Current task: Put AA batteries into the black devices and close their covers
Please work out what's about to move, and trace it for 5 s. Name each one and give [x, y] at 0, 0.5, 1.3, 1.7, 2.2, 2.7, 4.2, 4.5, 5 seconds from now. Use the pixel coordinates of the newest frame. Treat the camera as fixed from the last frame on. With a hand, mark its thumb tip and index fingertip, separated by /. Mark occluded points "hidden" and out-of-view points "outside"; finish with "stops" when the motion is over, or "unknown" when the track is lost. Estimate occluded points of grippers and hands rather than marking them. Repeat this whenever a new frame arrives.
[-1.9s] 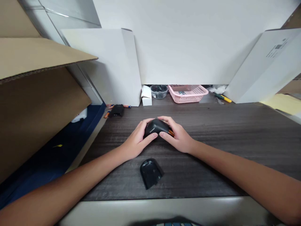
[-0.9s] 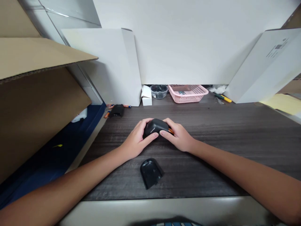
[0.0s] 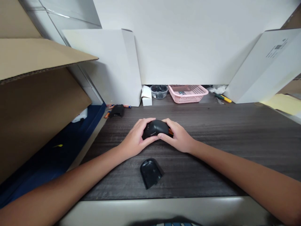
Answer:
orange and blue AA battery: [171, 133] [168, 129] [168, 127] [168, 127] [166, 126] [166, 126] stops
orange and blue AA battery: [171, 131] [168, 126] [167, 125] stops
left hand: [158, 137]/[156, 120] [158, 136]/[153, 120] [158, 135]/[153, 120] [158, 135]/[153, 121] [156, 133]/[153, 120] [154, 132]/[151, 118] stops
right hand: [158, 136]/[159, 127] [158, 133]/[160, 122] [161, 132]/[159, 120] [161, 132]/[160, 120] [161, 130]/[160, 119] [161, 130]/[160, 121] [159, 134]/[159, 122] stops

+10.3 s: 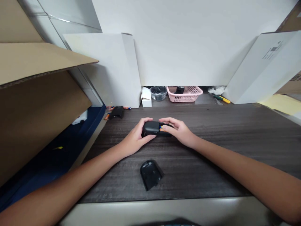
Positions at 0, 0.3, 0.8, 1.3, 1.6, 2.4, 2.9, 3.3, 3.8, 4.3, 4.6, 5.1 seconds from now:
black handheld device with angled head: [157, 129] [155, 126] [156, 127] [155, 125] [154, 124] [155, 127] [157, 132] [158, 133] [143, 120] [148, 118] [158, 134] [156, 129]
black battery cover: [151, 175] [151, 175] [151, 175] [151, 175] [151, 175] [151, 175] [151, 175] [151, 175] [151, 175] [160, 148] [167, 122] [165, 124]
orange and blue AA battery: [163, 130] [164, 127] [164, 128] [163, 126] [161, 123] [175, 119] [178, 118] stops
orange and blue AA battery: [164, 126] [164, 125] [164, 125] [163, 123] [163, 124] [164, 126] [166, 129] [167, 128] [167, 128] [183, 124] stops
left hand: [155, 135]/[153, 121] [153, 132]/[150, 118] [153, 133]/[150, 119] [152, 131]/[149, 119] [152, 130]/[148, 118] [154, 133]/[150, 120] [151, 137]/[159, 126] [148, 138]/[162, 130] [144, 125]/[141, 114] [147, 125]/[142, 113] [153, 140]/[153, 127] [154, 132]/[152, 126]
right hand: [163, 129]/[159, 122] [169, 128]/[160, 121] [167, 129]/[160, 122] [168, 127]/[160, 119] [167, 124]/[162, 121] [173, 112]/[172, 117] [164, 131]/[159, 126] [165, 131]/[159, 126] [161, 137]/[158, 128] [160, 154]/[161, 150] [165, 125]/[166, 124] [170, 123]/[158, 120]

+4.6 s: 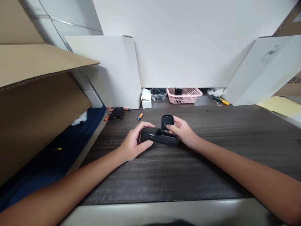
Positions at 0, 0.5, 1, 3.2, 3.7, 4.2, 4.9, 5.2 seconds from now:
black handheld device with angled head: [158, 136] [157, 130] [155, 130] hidden [273, 107] stops
black handheld device with angled head: [179, 92] [179, 92] [179, 92] [179, 92] [179, 92] [178, 91] [163, 102] [143, 116]
black battery cover: hidden hidden hidden hidden hidden hidden [169, 103] [146, 124]
left hand: [153, 141]/[153, 128] [154, 133]/[153, 127] [153, 133]/[151, 125] [157, 136]/[157, 126] [158, 139]/[158, 129] [159, 142]/[160, 137] [152, 125]/[158, 127] [141, 116]/[150, 122]
right hand: [165, 126]/[166, 125] [170, 124]/[158, 122] [169, 129]/[160, 125] unknown

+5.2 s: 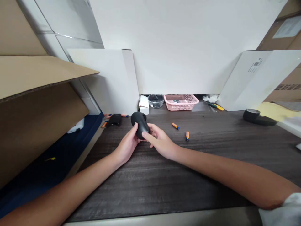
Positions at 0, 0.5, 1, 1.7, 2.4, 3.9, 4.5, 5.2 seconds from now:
orange and blue AA battery: [175, 126] [175, 126] [175, 126] [175, 126] [175, 126] [150, 139] [149, 139] [148, 144]
orange and blue AA battery: [187, 136] [185, 134] [158, 129] [153, 136] [148, 138] hidden [145, 139] [146, 145]
black handheld device with angled head: [141, 124] [145, 132] [148, 135] [148, 134] [150, 135] [151, 135] [149, 135] [154, 132]
black battery cover: [143, 131] [143, 139] [148, 144] [156, 177] stops
left hand: [139, 123]/[148, 129] [149, 130]/[149, 131] [154, 138]/[154, 132] [146, 128]/[154, 130] [157, 147]/[154, 140] [155, 140]/[156, 138] [155, 137]/[154, 135] [155, 144]/[156, 136]
right hand: [141, 134]/[140, 128] [185, 136]/[182, 128] [157, 130]/[159, 123] [154, 140]/[150, 134] [147, 154]/[146, 148] [155, 143]/[152, 139] [161, 136]/[159, 127] [159, 135]/[160, 121]

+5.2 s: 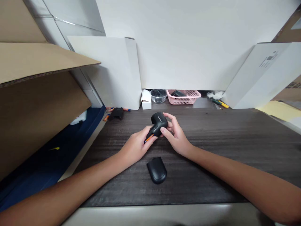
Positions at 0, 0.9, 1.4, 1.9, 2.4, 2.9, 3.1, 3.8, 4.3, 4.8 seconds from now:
black handheld device with angled head: [157, 126] [158, 127] [157, 131] [157, 131] [156, 132] [159, 137] [159, 136] [160, 135] [160, 136] [152, 125]
left hand: [157, 138]/[158, 131] [153, 137]/[154, 122] [156, 137]/[152, 124] [156, 136]/[152, 126] [156, 141]/[152, 123] [158, 149]/[156, 140] [157, 150]/[157, 137] [158, 148]/[159, 133] [156, 149]/[158, 137] [156, 136]/[156, 132]
right hand: [161, 129]/[163, 116] [160, 139]/[161, 117] [162, 134]/[156, 124] [161, 131]/[155, 126] [158, 147]/[158, 125] [161, 141]/[167, 117] [162, 139]/[171, 112] [163, 134]/[173, 111] [163, 137]/[168, 113] [157, 131]/[160, 147]

